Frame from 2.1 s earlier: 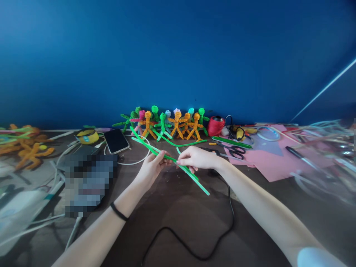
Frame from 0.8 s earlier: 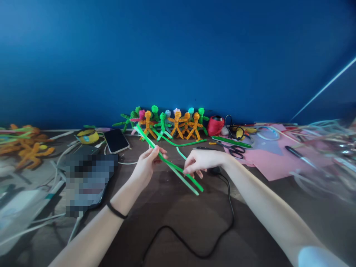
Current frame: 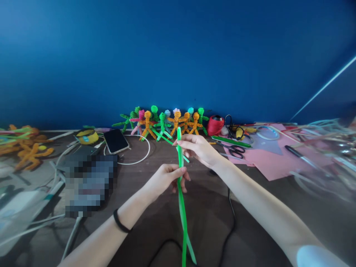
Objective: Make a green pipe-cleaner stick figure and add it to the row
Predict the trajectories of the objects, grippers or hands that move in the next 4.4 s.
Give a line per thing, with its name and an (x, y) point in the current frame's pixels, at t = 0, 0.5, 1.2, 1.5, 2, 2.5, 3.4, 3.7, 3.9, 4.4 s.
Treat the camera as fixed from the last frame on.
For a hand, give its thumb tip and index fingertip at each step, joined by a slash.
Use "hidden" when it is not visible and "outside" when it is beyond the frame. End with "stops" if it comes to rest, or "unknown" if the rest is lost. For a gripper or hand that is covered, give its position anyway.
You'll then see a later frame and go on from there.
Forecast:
bunch of green pipe cleaners: (181, 182) (184, 182) (184, 181) (180, 173) (168, 153) (157, 150) (166, 156) (166, 158) (167, 159) (169, 155)
left hand: (189, 168)/(189, 180) (190, 169)/(195, 178) (190, 170)/(191, 178) (186, 168)/(186, 175) (168, 157)/(170, 161) (152, 147)/(152, 150) (155, 146)/(155, 149) (155, 147)/(154, 149) (158, 148)/(157, 148) (170, 156)/(169, 157)
right hand: (177, 143)/(174, 146) (177, 142)/(177, 144) (177, 142)/(181, 145) (184, 133)/(187, 135) (192, 130)/(193, 130) (183, 150)/(186, 148) (170, 175)/(176, 173) (169, 176)/(174, 175) (169, 177)/(174, 175) (171, 172)/(171, 169)

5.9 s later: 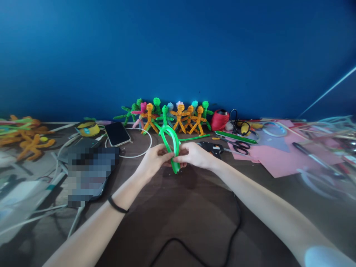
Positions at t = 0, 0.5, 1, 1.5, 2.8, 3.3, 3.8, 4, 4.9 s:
bunch of green pipe cleaners: (171, 146) (171, 146) (170, 145) (172, 144) (177, 138) (178, 143) (176, 150) (177, 155) (177, 158)
left hand: (177, 153)/(174, 153) (177, 153)/(175, 154) (175, 152)/(173, 153) (177, 153)/(175, 155) (171, 152)/(170, 160) (169, 153)/(169, 158) (161, 153)/(165, 156) stops
right hand: (171, 162)/(175, 160) (170, 163)/(177, 161) (170, 163)/(175, 162) (168, 161)/(177, 165) (182, 145)/(179, 146) (182, 140)/(182, 146) (184, 148)/(185, 154) (187, 152)/(188, 162) (188, 161)/(191, 168)

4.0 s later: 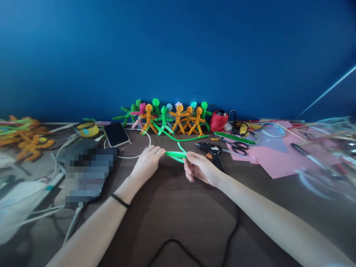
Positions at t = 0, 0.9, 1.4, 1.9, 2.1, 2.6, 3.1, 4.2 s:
bunch of green pipe cleaners: (175, 156) (175, 159) (176, 160) (175, 162) (176, 164) (176, 167) (176, 167) (175, 163)
right hand: (186, 153)/(187, 163) (186, 162)/(189, 169) (186, 164)/(188, 170) (184, 170)/(181, 168) (183, 169)/(179, 174) (183, 176)/(184, 180) (181, 178)/(180, 182) (181, 174)/(181, 170)

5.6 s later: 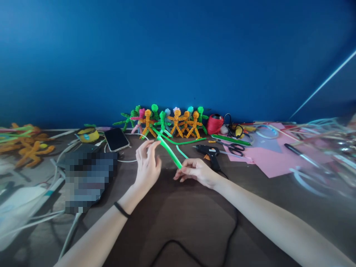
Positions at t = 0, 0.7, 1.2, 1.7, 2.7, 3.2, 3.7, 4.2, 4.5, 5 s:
bunch of green pipe cleaners: (170, 152) (169, 152) (166, 154) (172, 156) (168, 152) (171, 152) (176, 155) (175, 153) (175, 153) (161, 151)
left hand: (158, 156)/(161, 146) (178, 162)/(180, 163) (177, 162)/(176, 165) (179, 165)/(179, 168) (178, 161)/(177, 167) (180, 164)/(178, 173) (181, 165)/(180, 174) (181, 164)/(181, 173) (182, 165)/(181, 171) (174, 157)/(174, 161)
right hand: (181, 170)/(182, 173) (176, 177)/(176, 179) (177, 174)/(179, 174) (177, 175)/(178, 175) (177, 175)/(175, 170) (176, 179)/(174, 180) (173, 181)/(175, 179) (174, 179)/(175, 178) (174, 178)/(176, 177) (177, 170)/(183, 178)

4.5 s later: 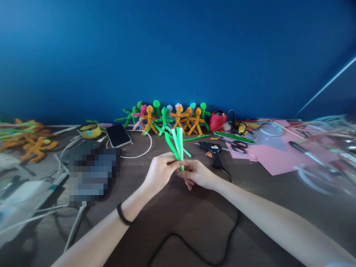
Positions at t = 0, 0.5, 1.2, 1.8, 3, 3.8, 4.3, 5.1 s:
bunch of green pipe cleaners: (177, 148) (163, 147) (165, 147) (165, 146) (162, 153) (169, 157) (178, 169) (177, 173)
left hand: (184, 160)/(184, 167) (176, 152)/(176, 156) (176, 153)/(177, 157) (175, 153)/(176, 157) (181, 159)/(174, 171) (179, 162)/(183, 158) (186, 161)/(188, 163) (185, 162)/(184, 164)
right hand: (176, 173)/(178, 172) (179, 166)/(185, 174) (180, 166)/(183, 174) (180, 168)/(183, 175) (181, 168)/(187, 176) (188, 158)/(187, 169) (188, 160)/(189, 159) (187, 163)/(188, 162)

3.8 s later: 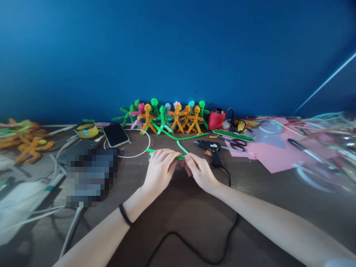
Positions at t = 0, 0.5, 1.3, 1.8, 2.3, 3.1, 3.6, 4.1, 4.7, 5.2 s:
bunch of green pipe cleaners: (167, 156) (176, 168) (175, 172) (175, 172) (177, 174) (177, 175) (174, 174) (177, 173) (177, 171) (179, 175)
left hand: (177, 161)/(181, 157) (184, 160)/(186, 162) (183, 161)/(182, 162) (182, 157)/(181, 161) (186, 159)/(182, 160) (184, 157)/(178, 160) (183, 157)/(177, 160) (183, 160)/(177, 163) (181, 156)/(178, 160) (182, 160)/(175, 164)
right hand: (186, 157)/(185, 168) (186, 159)/(187, 158) (186, 162)/(186, 160) (187, 159)/(187, 160) (185, 160)/(184, 158) (184, 158)/(188, 155) (185, 158)/(188, 156) (184, 156)/(186, 159) (184, 156)/(185, 160) (183, 157)/(186, 163)

